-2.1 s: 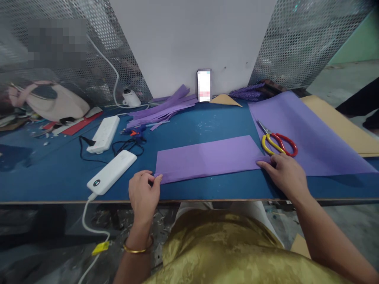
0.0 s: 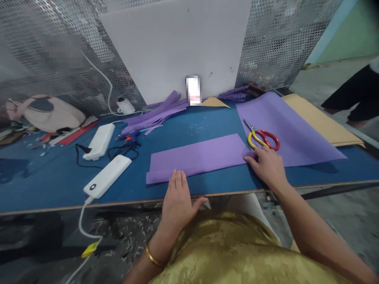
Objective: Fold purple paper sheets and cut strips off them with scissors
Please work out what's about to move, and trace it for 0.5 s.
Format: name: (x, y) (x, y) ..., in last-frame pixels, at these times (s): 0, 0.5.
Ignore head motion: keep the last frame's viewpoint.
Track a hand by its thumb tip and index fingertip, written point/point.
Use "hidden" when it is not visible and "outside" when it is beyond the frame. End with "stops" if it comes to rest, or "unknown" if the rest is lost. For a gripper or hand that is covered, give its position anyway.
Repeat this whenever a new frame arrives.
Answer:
left hand: (207, 198)/(186, 171) (216, 200)/(197, 171)

